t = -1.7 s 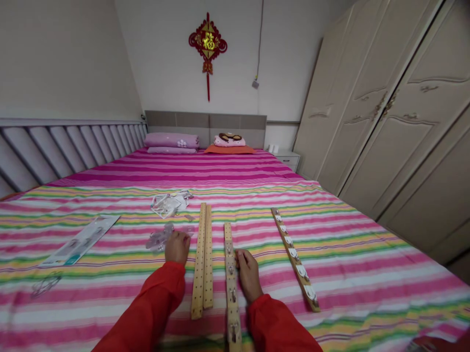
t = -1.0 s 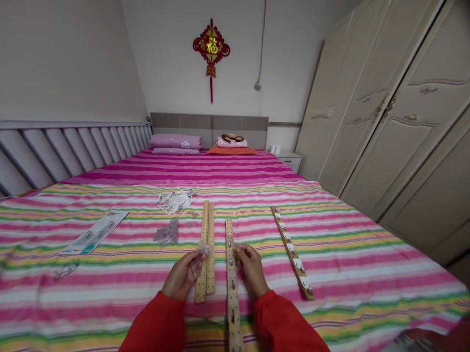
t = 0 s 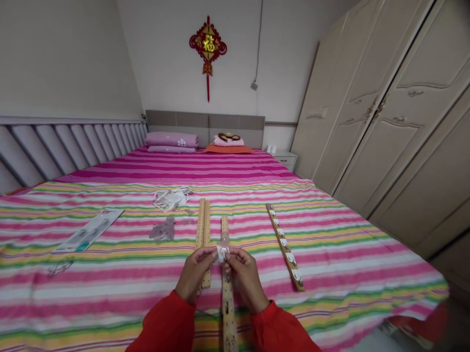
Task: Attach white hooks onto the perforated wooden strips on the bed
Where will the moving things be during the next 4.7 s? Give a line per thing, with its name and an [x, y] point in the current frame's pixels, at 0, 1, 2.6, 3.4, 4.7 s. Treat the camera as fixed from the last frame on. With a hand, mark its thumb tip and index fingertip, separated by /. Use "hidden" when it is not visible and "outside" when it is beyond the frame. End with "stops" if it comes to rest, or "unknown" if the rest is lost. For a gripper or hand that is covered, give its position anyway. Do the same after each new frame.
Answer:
clear adhesive hook: [222, 253] [225, 222] [224, 228] stops
left hand: [219, 252]/[216, 250] [224, 223]/[222, 222] [224, 228]/[226, 231] [205, 238]/[207, 234] [222, 226]/[224, 223]
right hand: [226, 253]/[226, 251] [228, 223]/[227, 224] [226, 227]/[221, 226] [234, 233]/[232, 234] [229, 227]/[232, 232]

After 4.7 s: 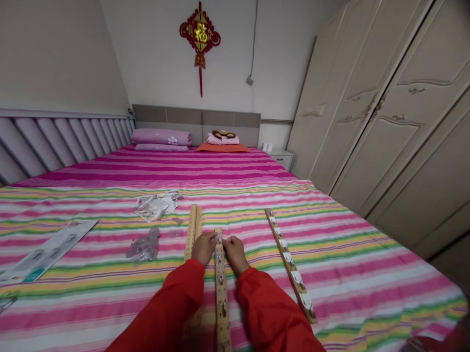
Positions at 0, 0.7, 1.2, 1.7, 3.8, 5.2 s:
perforated wooden strip with a row of clear hooks: [221, 284] [221, 284] [221, 284] [221, 284] hidden [277, 265]
clear adhesive hook: [219, 238] [219, 238] [219, 238] [219, 238] hidden [262, 216]
left hand: [216, 239]/[218, 234] [216, 240]/[220, 235] [217, 240]/[218, 235] [215, 240]/[216, 229] [167, 271]/[171, 265] [166, 273]/[171, 268]
right hand: [224, 240]/[227, 245] [220, 240]/[213, 236] [219, 240]/[216, 235] [222, 241]/[217, 232] unknown

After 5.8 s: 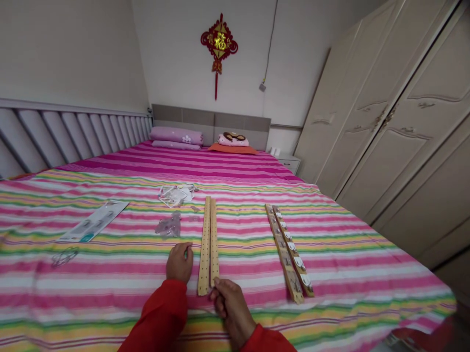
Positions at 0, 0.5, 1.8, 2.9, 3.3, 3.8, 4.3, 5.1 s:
perforated wooden strip: [214, 242] [228, 253] stops
clear adhesive hook: hidden hidden [187, 218] [225, 265] [228, 288] [231, 293] [236, 300] [229, 302]
left hand: [189, 247]/[192, 244] [189, 247]/[192, 244] [192, 229]/[196, 220] [222, 271]/[219, 264] [230, 287]/[225, 279] [230, 296]/[223, 281] [238, 305]/[233, 291] [231, 287]/[227, 280]
right hand: [216, 274]/[217, 290] [236, 298]/[233, 320] [242, 254]/[240, 265] [236, 268]/[234, 263] [231, 291]/[226, 279] [241, 284]/[236, 278] [239, 289]/[237, 282] [238, 301]/[237, 300]

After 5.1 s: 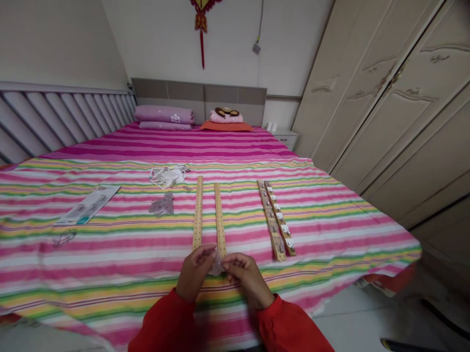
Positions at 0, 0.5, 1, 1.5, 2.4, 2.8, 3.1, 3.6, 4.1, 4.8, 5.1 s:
left hand: [217, 253]/[216, 247] [219, 258]/[217, 251] [223, 263]/[222, 251] [220, 251]/[219, 252] [221, 246]/[218, 257] [224, 243]/[220, 258] [222, 244]/[220, 257] [226, 252]/[224, 264] [225, 254]/[223, 265] [186, 204]/[190, 201] [184, 200]/[191, 193]
right hand: [223, 263]/[224, 262] [228, 257]/[231, 256] [228, 255]/[230, 257] [228, 256]/[230, 257] [226, 257]/[226, 262] [225, 257]/[225, 262] [224, 254]/[227, 264] [222, 243]/[230, 258] [222, 243]/[228, 256] [233, 224]/[234, 234] [232, 224]/[233, 234]

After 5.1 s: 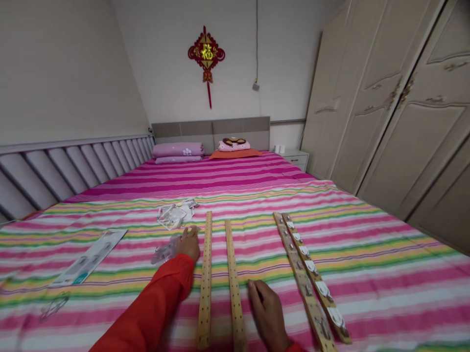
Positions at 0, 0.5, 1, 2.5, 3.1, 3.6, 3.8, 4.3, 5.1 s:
clear adhesive hook: [193, 230] [192, 235] [213, 277] [236, 301] [236, 304] stops
left hand: [192, 244]/[200, 234] [191, 238]/[194, 232] [206, 285]/[206, 272] [232, 295]/[234, 284] [230, 295]/[235, 287] [235, 295]/[241, 296] [234, 298]/[241, 297] [232, 305]/[236, 297] [219, 292]/[225, 286]
right hand: [250, 284]/[252, 299] [251, 282]/[252, 299] [251, 283]/[253, 297] [241, 303]/[244, 305] [241, 303]/[243, 305] [242, 304]/[232, 291] [244, 306]/[231, 290] [236, 303]/[230, 289] [241, 306]/[237, 283]

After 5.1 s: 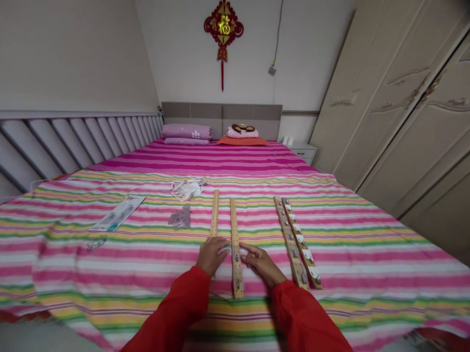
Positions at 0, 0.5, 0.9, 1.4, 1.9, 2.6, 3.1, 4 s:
clear adhesive hook: hidden [182, 220] [187, 223] [210, 230] [237, 234] stops
left hand: [224, 248]/[228, 244] [184, 225]/[189, 223] [189, 223]/[189, 221] [209, 225]/[206, 222] [234, 241]/[232, 238] [236, 235]/[234, 233] [233, 238]/[232, 237] [231, 238]/[236, 232]
right hand: [241, 256]/[238, 243] [242, 250]/[240, 247] [243, 250]/[240, 247] [244, 249]/[240, 247] [244, 244]/[244, 239] [243, 233]/[244, 237] [239, 231]/[238, 233] [238, 235]/[236, 229]

